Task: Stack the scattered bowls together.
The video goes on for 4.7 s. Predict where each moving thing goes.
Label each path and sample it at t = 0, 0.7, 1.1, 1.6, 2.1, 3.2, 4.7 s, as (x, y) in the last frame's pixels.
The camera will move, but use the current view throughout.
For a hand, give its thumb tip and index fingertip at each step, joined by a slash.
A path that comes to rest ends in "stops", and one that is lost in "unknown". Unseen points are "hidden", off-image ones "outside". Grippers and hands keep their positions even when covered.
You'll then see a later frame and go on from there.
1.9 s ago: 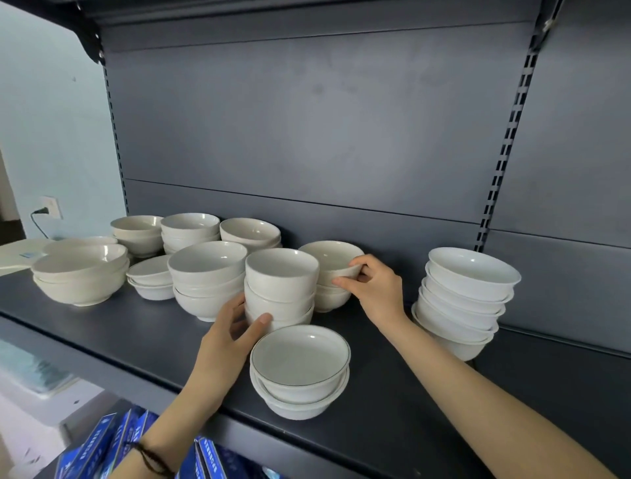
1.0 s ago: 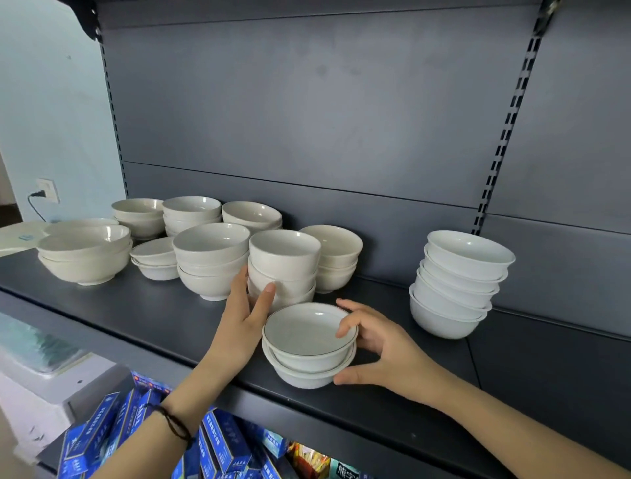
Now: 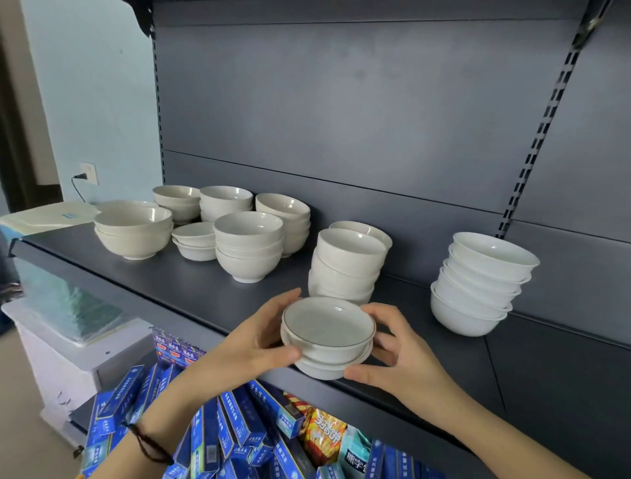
stack of three deep white bowls: (347, 266) (332, 269) (333, 270) (370, 278) stops
pair of shallow white dishes, dark rim: (327, 336) (260, 292) (262, 292) (260, 293) (258, 292) (244, 296) (209, 210)
left hand: (310, 357)/(302, 297) (246, 313)/(247, 260) (248, 312)/(248, 260) (243, 288)/(251, 267) (232, 265)/(208, 229) (223, 244)/(249, 250) (186, 224)/(191, 178)
right hand: (343, 376)/(353, 313) (317, 303)/(370, 264) (299, 289)/(386, 245) (337, 297)/(420, 254) (301, 319)/(317, 273) (239, 328)/(255, 301) (208, 222)/(232, 193)

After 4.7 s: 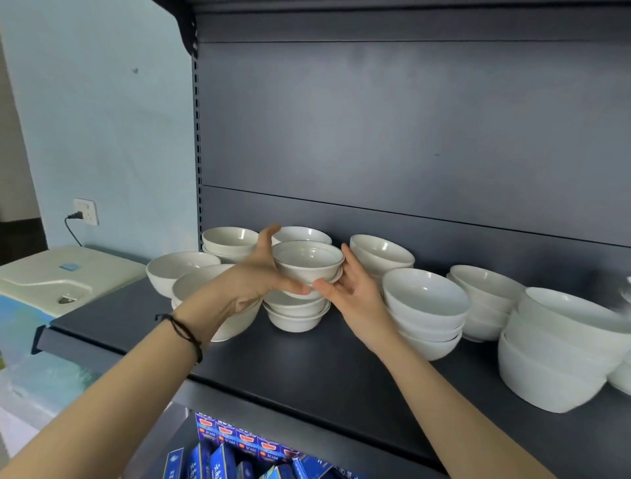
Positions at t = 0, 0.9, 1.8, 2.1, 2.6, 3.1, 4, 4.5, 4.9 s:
pair of shallow white dishes, dark rim: (308, 267) (309, 282) (327, 289) (327, 288) (330, 295) (332, 306) (331, 308) (343, 315) (351, 321)
pair of shallow white dishes: (296, 311) (296, 311) (296, 311) (320, 323) (328, 332) (327, 349) (327, 348) (337, 358) (342, 366)
left hand: (312, 296)/(284, 228) (324, 262)/(291, 241) (333, 278)/(306, 266) (335, 270)/(303, 250) (338, 274)/(302, 266) (323, 293)/(305, 271) (345, 360)/(308, 289) (345, 380)/(306, 304) (330, 391)/(314, 315)
right hand: (317, 284)/(338, 244) (288, 327)/(318, 265) (316, 319)/(352, 270) (330, 293)/(360, 266) (355, 294)/(370, 271) (353, 312)/(366, 284) (395, 351)/(454, 289) (400, 345)/(470, 287) (382, 357)/(397, 336)

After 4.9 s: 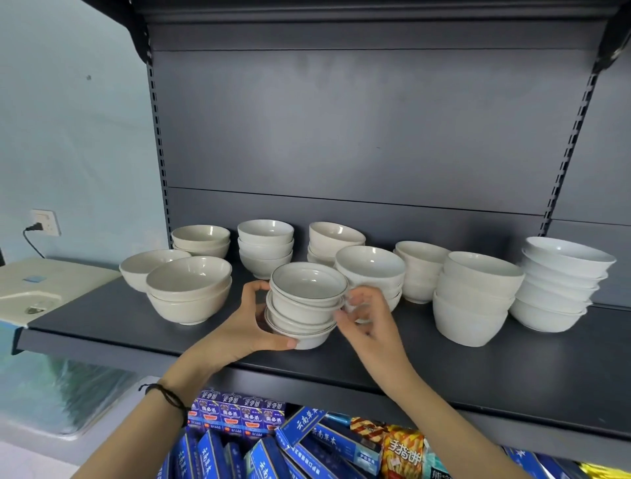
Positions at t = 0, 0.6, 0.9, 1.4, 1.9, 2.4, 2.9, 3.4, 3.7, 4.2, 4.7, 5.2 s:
pair of shallow white dishes, dark rim: (308, 290) (353, 310) (410, 314) (425, 314) (419, 311) (389, 291) (388, 284) (404, 287) stops
pair of shallow white dishes: (301, 326) (356, 353) (416, 359) (431, 357) (422, 354) (384, 327) (380, 317) (410, 319) stops
stack of three round white bowls: (371, 279) (371, 279) (371, 279) (380, 276) (355, 285) (324, 294) (307, 292) (306, 291) (305, 290) (267, 245) (235, 194) (252, 191)
left hand: (294, 349)/(278, 291) (346, 377)/(328, 301) (389, 333)/(383, 311) (417, 306)/(354, 252) (386, 317)/(331, 268) (333, 328)/(300, 272) (308, 331)/(282, 258) (302, 328)/(295, 279) (298, 329)/(294, 285) (262, 280)/(257, 244) (227, 218)/(230, 195) (244, 208)/(251, 193)
right hand: (334, 316)/(345, 297) (354, 374)/(384, 286) (425, 379)/(441, 293) (448, 374)/(467, 290) (436, 372)/(467, 292) (392, 335)/(426, 269) (383, 319)/(408, 268) (308, 317)/(341, 265) (298, 322)/(336, 261) (274, 272)/(312, 207) (238, 214)/(283, 160) (245, 202)/(287, 165)

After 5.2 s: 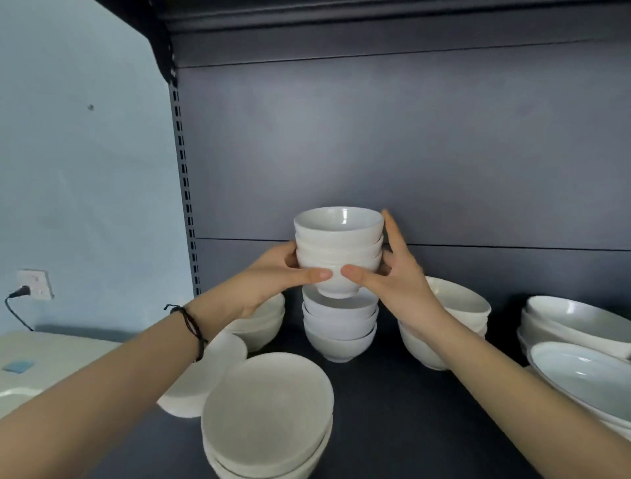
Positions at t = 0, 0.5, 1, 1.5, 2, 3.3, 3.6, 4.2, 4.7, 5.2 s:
stack of three round white bowls: (339, 250) (337, 272) (339, 275) stops
pair of wide cream bowls: (268, 420) (268, 420) (268, 420) (268, 420) (268, 420) (199, 314) (193, 333) (194, 345) (191, 333) (221, 259)
wide cream bowl: (200, 378) (200, 378) (200, 378) (200, 378) (200, 378) (200, 378) (200, 378) (190, 393) (189, 383) (221, 297)
left hand: (328, 275)/(328, 249) (323, 296)/(329, 271) (327, 299)/(331, 272) (272, 300)/(280, 288) (200, 380)/(225, 353) (172, 353)/(173, 289) (173, 363)/(175, 317) (180, 391)/(168, 327) (180, 380)/(172, 319) (207, 265)/(194, 236)
right hand: (338, 271)/(380, 208) (335, 291)/(378, 235) (340, 295)/(377, 243) (341, 297)/(375, 258) (350, 399)/(334, 363) (197, 351)/(244, 282) (179, 369)/(222, 302) (186, 403)/(236, 310) (181, 407)/(233, 302) (200, 309)/(267, 231)

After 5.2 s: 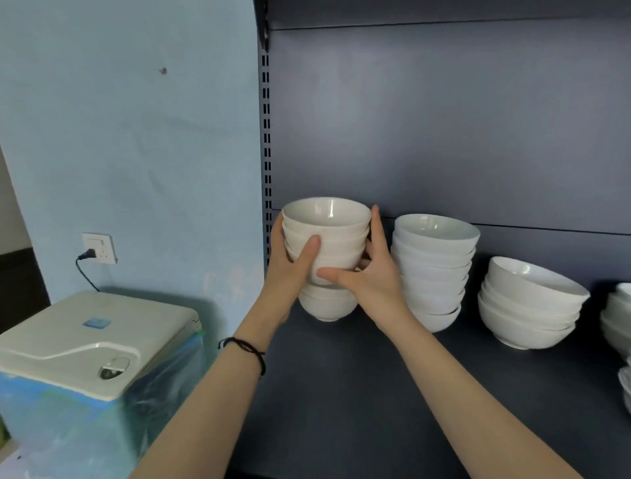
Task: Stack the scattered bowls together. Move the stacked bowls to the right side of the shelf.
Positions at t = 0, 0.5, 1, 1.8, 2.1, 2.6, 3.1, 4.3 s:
pair of wide cream bowls: (326, 229) (331, 239) (334, 252) (335, 263) (339, 266) (342, 268) (341, 263) outside
wide cream bowl: (326, 267) (331, 273) (332, 282) (332, 295) (337, 300) (340, 300) (341, 298) outside
pair of cream bowls: (328, 299) (328, 299) (332, 301) (330, 321) (333, 326) (329, 328) (331, 324) hidden
left hand: (322, 235)/(293, 206) (327, 246)/(304, 223) (331, 261)/(306, 235) (280, 264)/(303, 269) (315, 286)/(308, 277) (330, 291)/(307, 250) (330, 290)/(299, 245) outside
right hand: (315, 277)/(371, 203) (323, 280)/(367, 220) (327, 292)/(371, 239) (325, 300)/(359, 262) (329, 317)/(380, 263) (325, 309)/(379, 259) (329, 310)/(382, 251) outside

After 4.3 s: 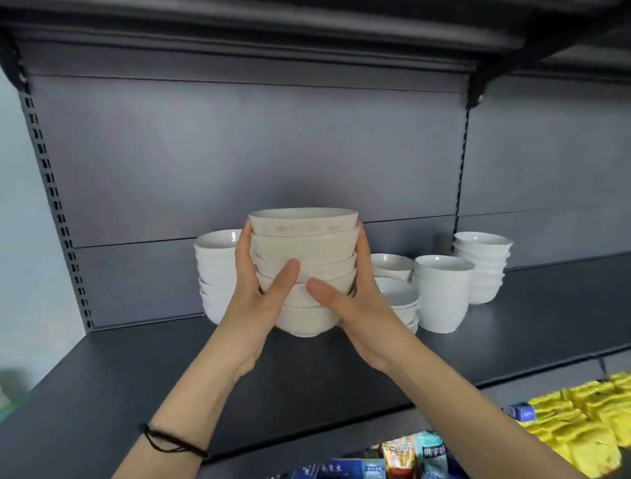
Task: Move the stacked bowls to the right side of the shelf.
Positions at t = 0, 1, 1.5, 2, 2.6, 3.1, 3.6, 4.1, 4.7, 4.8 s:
pair of wide cream bowls: (304, 238) outside outside outside outside outside outside outside stops
wide cream bowl: (305, 274) outside outside outside outside outside outside outside outside outside
pair of cream bowls: (306, 310) outside outside outside outside outside outside outside outside outside
left hand: (302, 255)/(254, 209) outside outside outside outside outside outside outside outside outside
right hand: (304, 288)/(343, 218) outside outside outside outside outside outside outside outside outside

